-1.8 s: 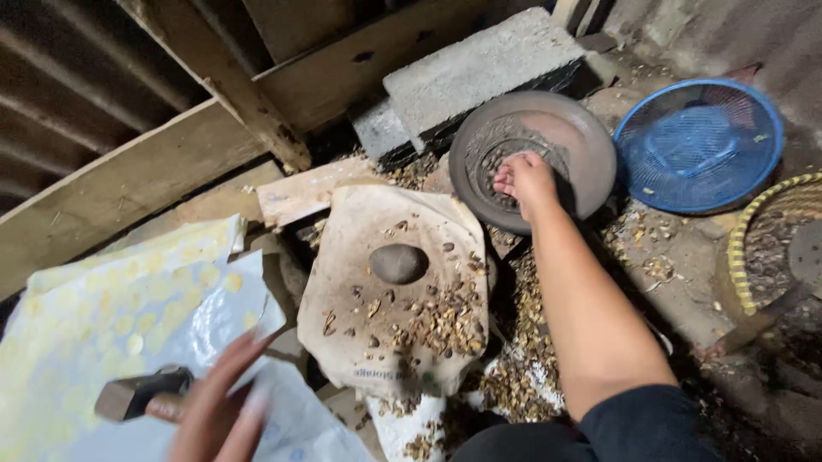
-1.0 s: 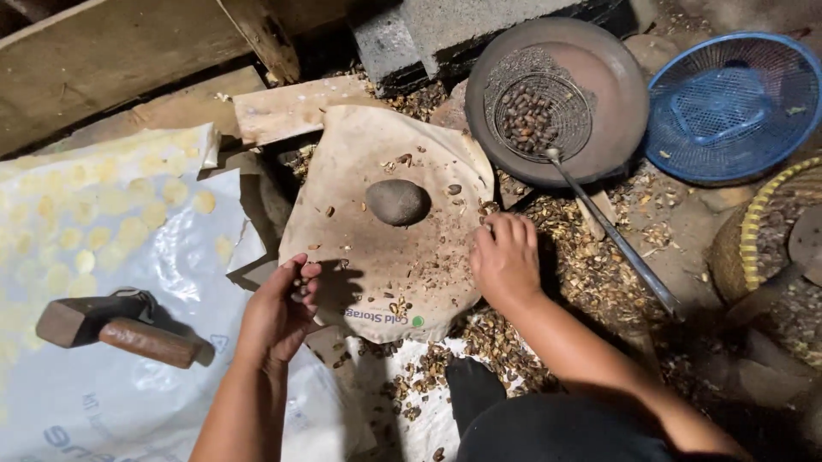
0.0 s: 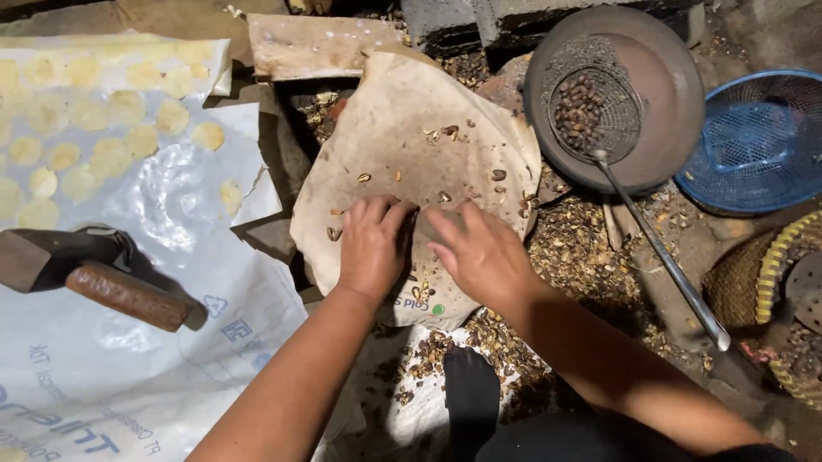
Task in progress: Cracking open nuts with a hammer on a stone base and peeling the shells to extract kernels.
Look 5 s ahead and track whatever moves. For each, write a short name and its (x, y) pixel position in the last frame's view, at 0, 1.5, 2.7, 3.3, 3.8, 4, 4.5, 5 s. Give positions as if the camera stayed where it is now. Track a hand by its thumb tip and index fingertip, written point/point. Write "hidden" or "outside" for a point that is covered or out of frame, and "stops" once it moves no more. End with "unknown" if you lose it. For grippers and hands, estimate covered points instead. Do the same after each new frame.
round grey stone: (437, 226) (433, 224) (424, 211) (405, 200) (383, 209) (393, 199) (393, 224) (377, 186)
left hand: (407, 226)/(410, 210) (400, 229)/(399, 216) (389, 225)/(386, 215) (381, 228)/(375, 218) (343, 233)/(352, 218) (363, 243)/(360, 223) (373, 218)/(367, 209) (377, 271)/(374, 260)
right hand: (436, 243)/(435, 209) (427, 237)/(424, 202) (425, 220)/(427, 183) (410, 217)/(416, 179) (397, 229)/(391, 192) (393, 218)/(391, 179) (404, 232)/(400, 198) (381, 202)/(374, 164)

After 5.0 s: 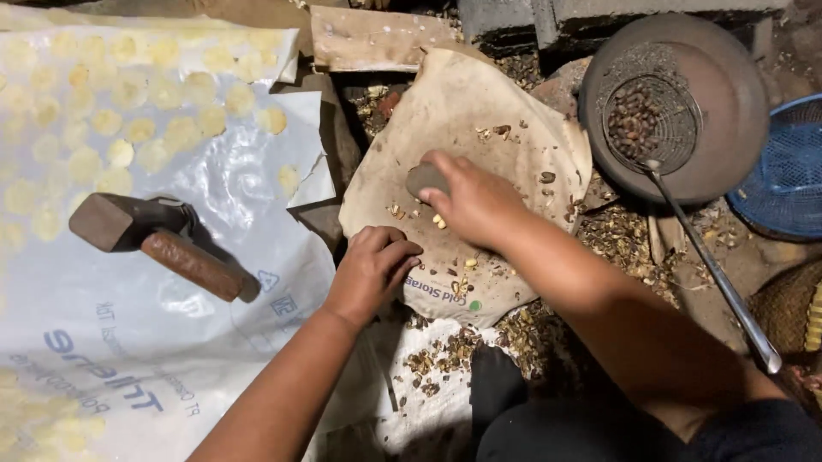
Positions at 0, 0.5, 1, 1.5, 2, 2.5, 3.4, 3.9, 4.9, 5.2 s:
round grey stone: (426, 181) (447, 201) (435, 194) (448, 191) (523, 175) stops
handful of nuts with pale kernels: (438, 222) (438, 222) (438, 222) (438, 222) (438, 222) hidden hidden hidden (442, 267) (475, 287)
left hand: (417, 263)/(415, 253) (403, 210)/(412, 184) (420, 214)/(415, 187) (419, 219)/(421, 202) (490, 404)/(499, 413) (452, 211)/(462, 205) (442, 230)/(442, 217) (437, 241)/(443, 226) (435, 244)/(448, 243) (476, 257)/(489, 267)
right hand: (428, 197)/(423, 162) (453, 218)/(453, 181) (440, 208)/(435, 170) (450, 206)/(448, 172) (497, 223)/(488, 217) (498, 234)/(503, 222) (471, 259)/(468, 257) (474, 222)/(464, 215) (476, 276)/(472, 263) (591, 325)/(572, 314)

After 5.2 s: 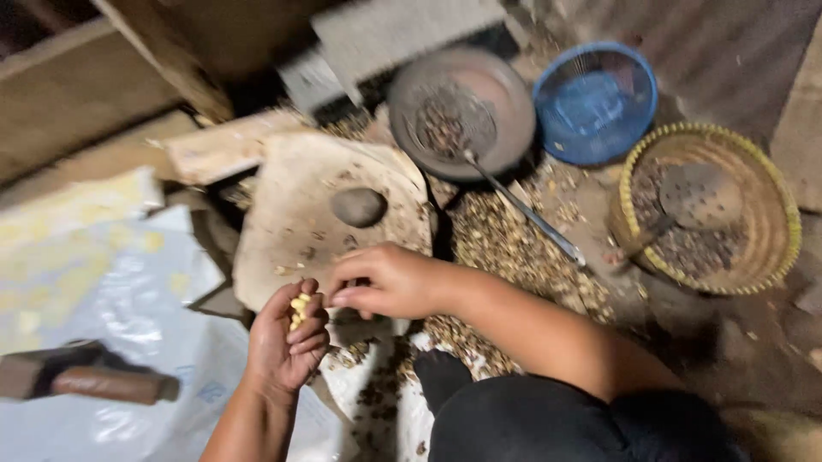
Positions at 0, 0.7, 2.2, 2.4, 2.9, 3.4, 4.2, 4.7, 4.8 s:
iron hammer with wooden handle: (74, 377) (74, 377) (81, 254) (57, 247) (24, 263) (52, 282) (29, 292) outside outside
handful of nuts with pale kernels: (301, 309) outside hidden hidden hidden hidden hidden hidden hidden
left hand: (295, 285)/(305, 288) outside (37, 328)/(30, 326) (34, 331)/(31, 327) (29, 315)/(20, 318) (12, 349)/(6, 343) (7, 371)/outside (2, 357)/outside (3, 347)/outside
right hand: (345, 299)/(331, 297) (60, 400)/(84, 351) (67, 277)/(107, 254) (50, 283)/(88, 262) (17, 302)/(44, 279) (39, 307)/(78, 284) (21, 321)/(64, 288) outside/(13, 302) outside

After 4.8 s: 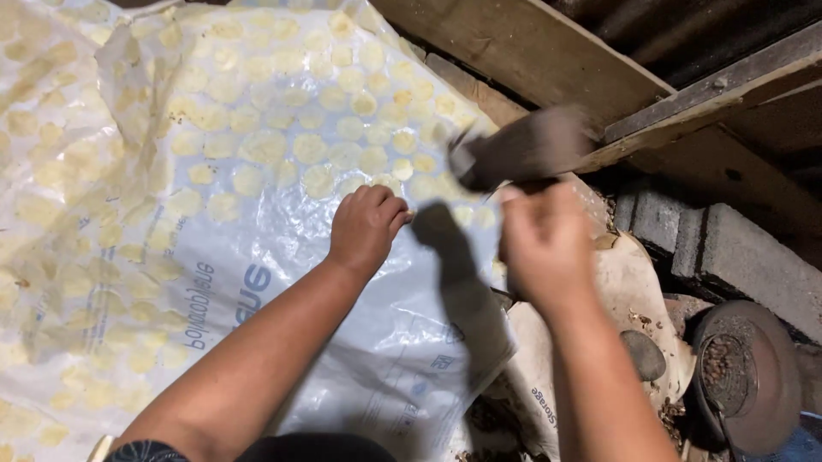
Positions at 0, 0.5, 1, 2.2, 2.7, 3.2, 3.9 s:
iron hammer with wooden handle: (529, 154) (447, 217) (444, 204) (413, 197) (392, 214) (390, 221) (355, 227)
white plastic sheet with yellow chips: (321, 218) (321, 218) (321, 218) (321, 218) (321, 218) (321, 218) (312, 254)
left hand: (411, 218)/(401, 214) (385, 232)/(380, 217) (374, 230)/(384, 214) (351, 224)/(350, 217) (321, 218)/(324, 208) (326, 237)/(323, 229) (285, 212)/(282, 188)
right hand: (502, 200)/(516, 208) (438, 241)/(461, 238) (436, 234)/(459, 236) (405, 228)/(433, 227) (392, 255)/(416, 242) (384, 250)/(410, 245) (357, 254)/(384, 242)

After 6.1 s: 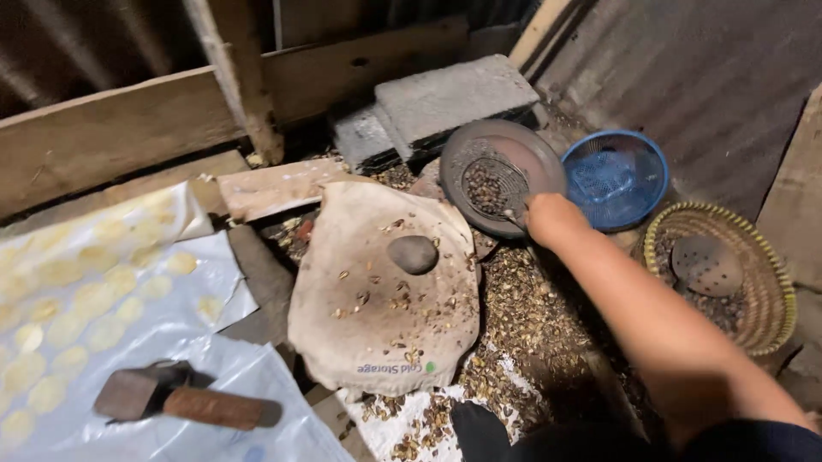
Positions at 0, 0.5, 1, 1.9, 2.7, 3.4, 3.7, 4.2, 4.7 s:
round grey stone: (412, 254) (412, 254) (412, 254) (405, 257) (418, 278) (395, 286) (393, 289) (393, 281) (374, 297)
handful of roasted brown nuts: hidden hidden (495, 181) (377, 298) (373, 310) (374, 309) (375, 308) (361, 294) (362, 296)
right hand: (522, 211)/(526, 210) (491, 191)/(506, 184) (487, 190)/(489, 183) (401, 274)/(396, 248) (420, 287)/(413, 258) (402, 297)/(389, 271) (395, 300)/(386, 271) (392, 292)/(393, 256) (379, 307)/(370, 277)

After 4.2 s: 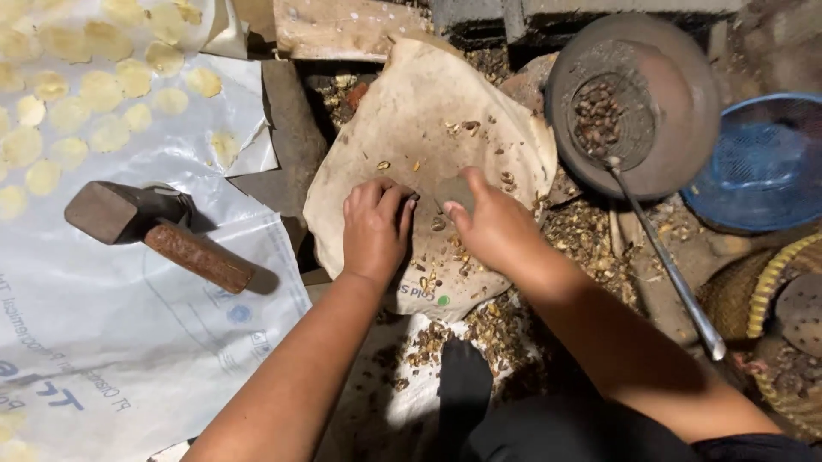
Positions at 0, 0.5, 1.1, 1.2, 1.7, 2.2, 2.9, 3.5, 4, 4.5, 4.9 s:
round grey stone: (453, 195) (427, 207) (440, 198) (445, 204) (421, 196) (426, 214) (415, 201) (393, 187) (417, 202) (400, 195) (400, 195)
handful of roasted brown nuts: (415, 199) (415, 203) (415, 208) (415, 212) (403, 220) (391, 229) stops
left hand: (414, 208)/(409, 200) (405, 219)/(401, 197) (409, 213)/(402, 208) (415, 211)/(404, 206) (394, 216)/(391, 198) (404, 214)/(394, 207) (384, 212)/(377, 204) (375, 224)/(367, 193) (392, 212)/(383, 202) (369, 215)/(365, 201) (383, 210)/(368, 202)
right hand: (451, 210)/(466, 167) (432, 223)/(432, 183) (442, 215)/(446, 182) (453, 220)/(453, 185) (427, 206)/(440, 171) (422, 226)/(429, 191) (409, 213)/(424, 183) (394, 208)/(402, 170) (416, 221)/(417, 179) (399, 214)/(406, 177) (396, 216)/(401, 175)

